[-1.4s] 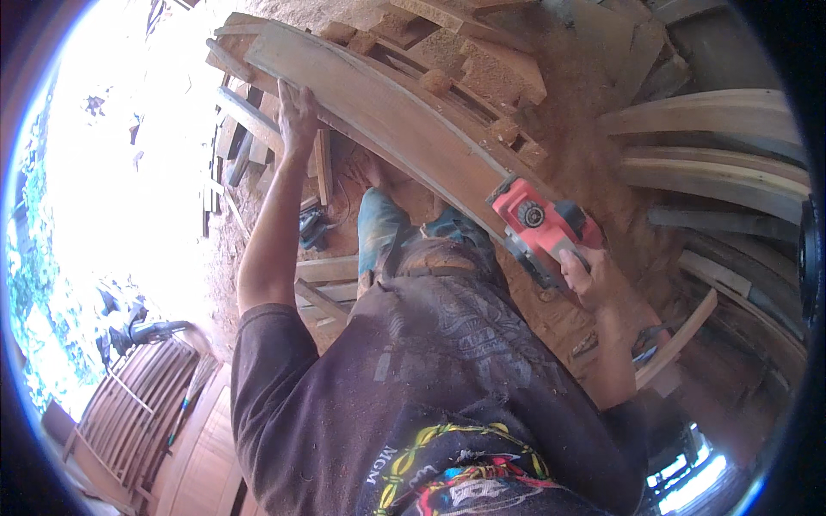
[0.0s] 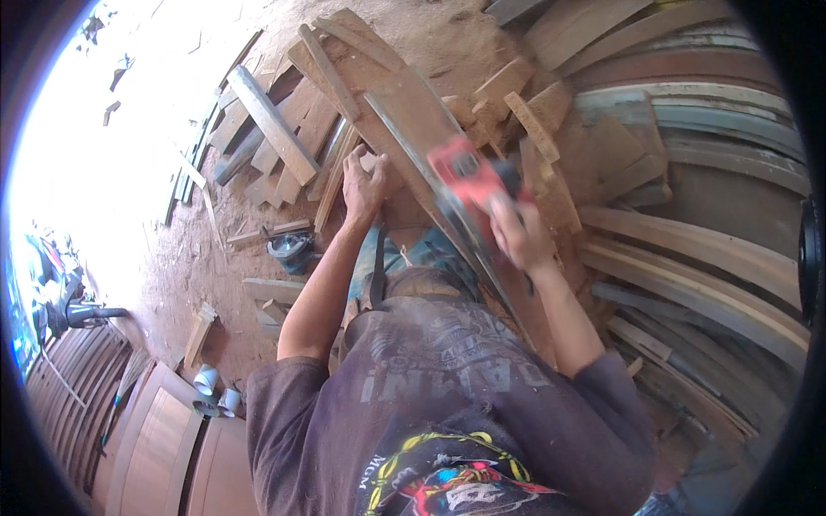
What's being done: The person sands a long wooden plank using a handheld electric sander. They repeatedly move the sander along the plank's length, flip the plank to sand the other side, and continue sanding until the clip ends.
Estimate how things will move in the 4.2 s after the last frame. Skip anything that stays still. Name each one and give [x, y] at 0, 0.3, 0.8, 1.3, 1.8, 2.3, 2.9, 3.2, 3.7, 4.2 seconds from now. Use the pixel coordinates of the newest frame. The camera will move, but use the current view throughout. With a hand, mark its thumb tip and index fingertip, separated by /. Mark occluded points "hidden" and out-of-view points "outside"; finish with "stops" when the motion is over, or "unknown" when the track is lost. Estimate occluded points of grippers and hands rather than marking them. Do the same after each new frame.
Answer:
red electric hand planer (sander): [475, 188] [411, 93] [561, 333] [562, 335] [523, 243] [404, 64] [466, 161] [431, 89] [564, 339] [526, 225]
left hand: [383, 156]/[360, 146] [368, 153]/[346, 141] [381, 135]/[353, 125] [382, 133]/[353, 111] [400, 176]/[384, 147] [419, 193]/[400, 156] [421, 198]/[399, 163] [421, 185]/[404, 151] [365, 161]/[360, 133] [379, 145]/[382, 123]
right hand: [498, 205]/[489, 226] [401, 46]/[400, 78] [574, 348]/[565, 353] [571, 350]/[562, 340] [538, 257]/[524, 263] [389, 28]/[390, 61] [493, 176]/[492, 205] [423, 45]/[413, 77] [579, 353]/[573, 357] [536, 209]/[511, 216]

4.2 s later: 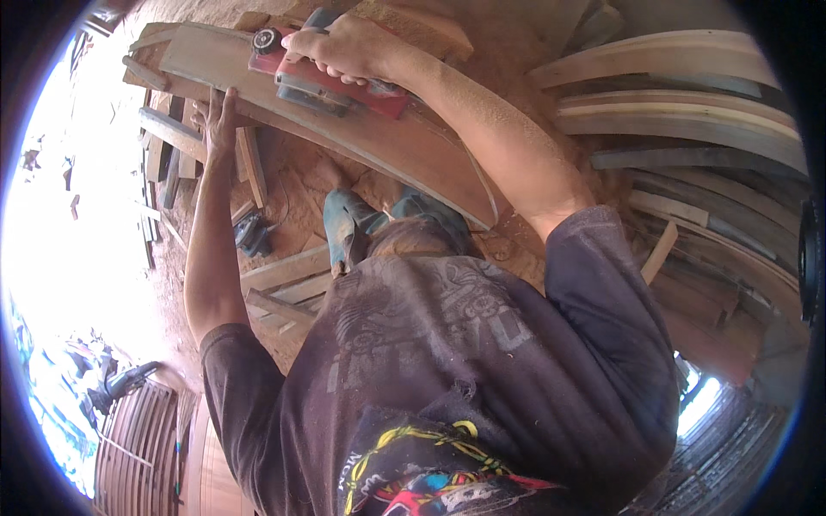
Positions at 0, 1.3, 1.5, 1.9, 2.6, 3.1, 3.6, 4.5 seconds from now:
red electric hand planer (sander): [316, 67] [198, 58] [161, 43] [354, 97] [243, 93] [457, 188] [407, 135] [333, 83]
left hand: [226, 103]/[222, 85] [261, 107]/[230, 100] [261, 99]/[232, 92] [259, 107]/[236, 97] [222, 147]/[207, 140] [274, 220]/[267, 216] [277, 113]/[245, 109] [264, 105]/[226, 99]
right hand: [294, 42]/[304, 71] [184, 29]/[199, 54] [140, 26]/[155, 44] [376, 84]/[399, 117] [228, 66]/[264, 83] [482, 192]/[492, 215] [419, 102]/[410, 130] [350, 68]/[375, 102]

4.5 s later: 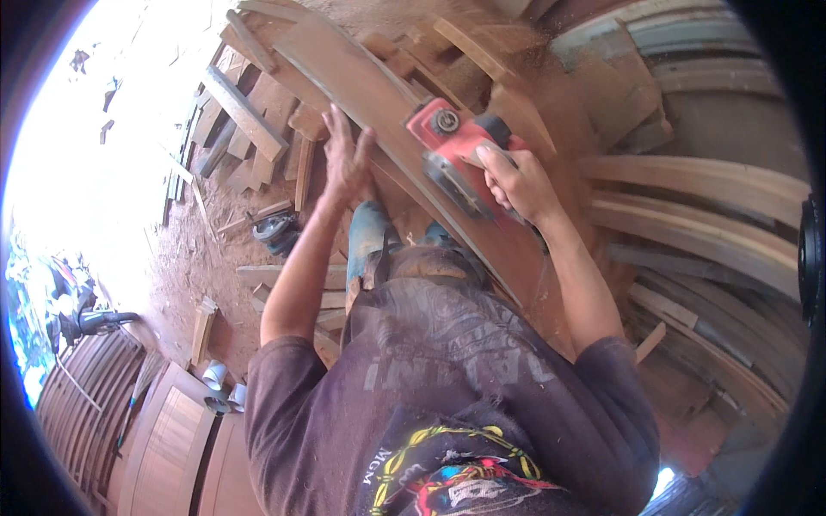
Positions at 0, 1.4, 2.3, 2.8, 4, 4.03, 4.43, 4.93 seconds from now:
red electric hand planer (sander): [462, 155] [353, 46] [383, 82] [369, 72] [535, 281] [534, 282] [524, 291] [536, 284]
long wooden plank: [403, 139] [403, 139] [403, 139] [403, 139] [408, 136] [402, 134] [406, 177] [418, 187]
left hand: [373, 131]/[334, 105] [384, 136]/[349, 107] [381, 136]/[345, 111] [360, 145]/[329, 108] [347, 194]/[311, 168] [342, 199]/[317, 182] [375, 222]/[379, 224] [434, 226]/[429, 232]
right hand: [483, 151]/[489, 186] [350, 2]/[335, 30] [394, 48]/[411, 87] [377, 37]/[388, 72] [549, 287]/[534, 295] [548, 287]/[533, 295] [544, 290]/[531, 298] [554, 289]/[539, 294]

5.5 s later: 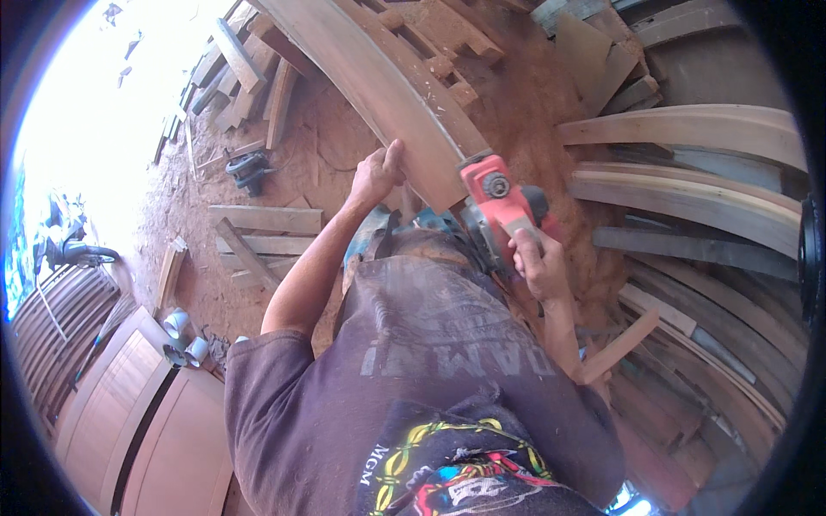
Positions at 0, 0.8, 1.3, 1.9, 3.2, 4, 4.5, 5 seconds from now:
red electric hand planer (sander): [501, 213] [458, 163] [375, 69] [414, 144] [495, 219] [488, 210] [353, 13] [485, 209]
long wooden plank: [368, 80] [388, 87] stops
left hand: [396, 143]/[398, 163] [379, 152]/[391, 152] [384, 149]/[394, 142] [357, 139]/[366, 134] [351, 97]/[336, 74] [362, 98]/[345, 78] [364, 98]/[347, 76] [354, 104]/[336, 83]
right hand: [523, 231]/[515, 247] [475, 171]/[480, 196] [366, 39]/[381, 62] [419, 125]/[418, 139] [514, 232]/[516, 257] [513, 224]/[514, 250] outside/[352, 21] [509, 225]/[511, 248]

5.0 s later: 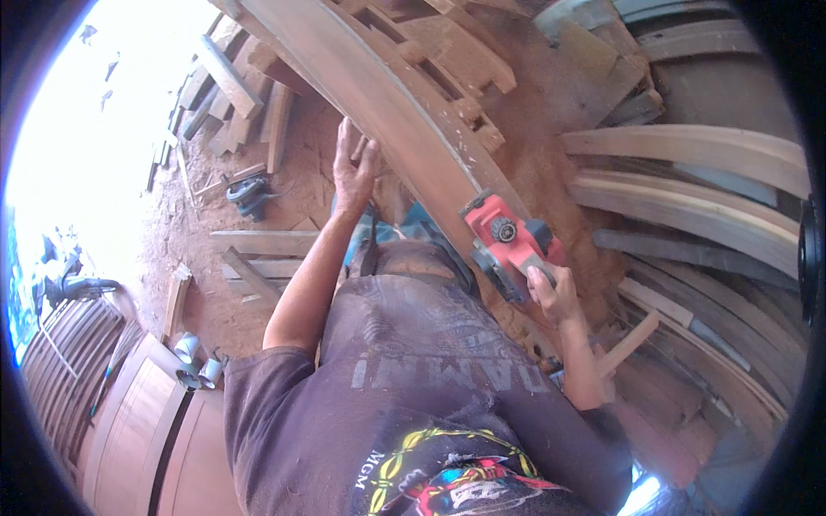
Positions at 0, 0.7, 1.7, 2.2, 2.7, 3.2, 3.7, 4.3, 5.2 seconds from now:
red electric hand planer (sander): [508, 248] [290, 7] [497, 218] [344, 47] [299, 20] [464, 203] [275, 0] [456, 169] [437, 132]
left hand: [372, 143]/[350, 119] [399, 173]/[372, 139] [373, 148]/[359, 116] [392, 168]/[364, 134] [379, 148]/[374, 136] [364, 138]/[386, 134] [379, 143]/[398, 144] [315, 61]/[287, 54] [316, 74]/[290, 62]
right hand: [531, 264]/[532, 282] outside/[307, 8] [520, 237]/[521, 260] [355, 30]/[368, 63] outside/[297, 11] [489, 221]/[494, 246] outside [480, 182]/[480, 213] [455, 139]/[456, 165]

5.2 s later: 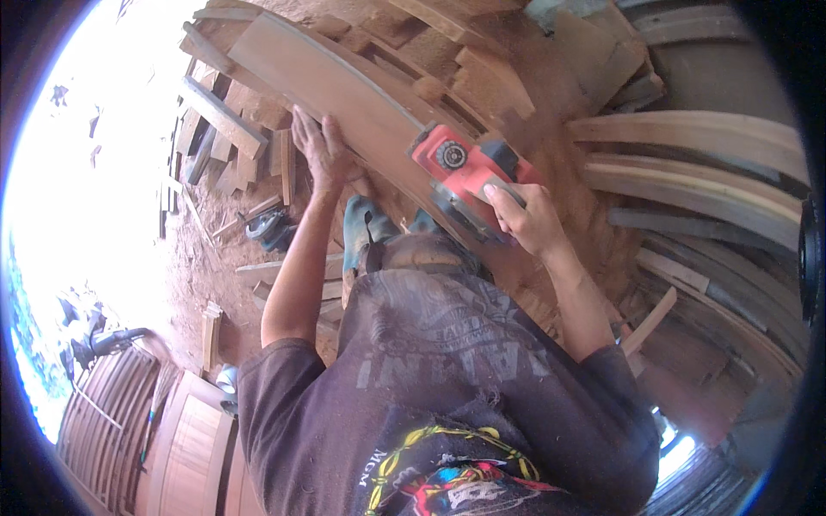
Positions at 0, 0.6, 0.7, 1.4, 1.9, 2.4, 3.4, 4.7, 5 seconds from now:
red electric hand planer (sander): [471, 178] [262, 33] [259, 25] [407, 123] [308, 60] [545, 272] [260, 32] [407, 131] [420, 147]
left hand: [331, 119]/[298, 107] [348, 130]/[315, 112] [349, 127]/[318, 107] [346, 135]/[319, 113] [336, 122]/[308, 103] [320, 114]/[297, 93] [346, 128]/[318, 107] [343, 142]/[323, 114] [346, 145]/[327, 113]
right hand: [492, 188]/[491, 206] [240, 7]/[256, 30] outside/[247, 22] [432, 116]/[455, 156] [291, 6]/[322, 45] [567, 284]/[568, 304] [255, 1]/[261, 28] [430, 124]/[451, 158] [446, 145]/[460, 180]

